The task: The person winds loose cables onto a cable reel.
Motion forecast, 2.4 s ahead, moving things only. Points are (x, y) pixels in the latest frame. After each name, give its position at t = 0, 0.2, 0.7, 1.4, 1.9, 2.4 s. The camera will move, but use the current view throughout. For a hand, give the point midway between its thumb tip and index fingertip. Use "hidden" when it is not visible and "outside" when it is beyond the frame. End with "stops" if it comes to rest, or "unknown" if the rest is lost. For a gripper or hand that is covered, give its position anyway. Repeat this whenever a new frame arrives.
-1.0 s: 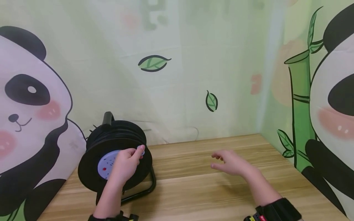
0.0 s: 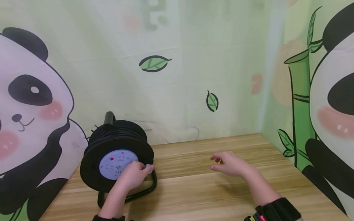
left hand: (150, 166) (148, 170) (140, 180) (125, 184) (113, 186) (105, 184)

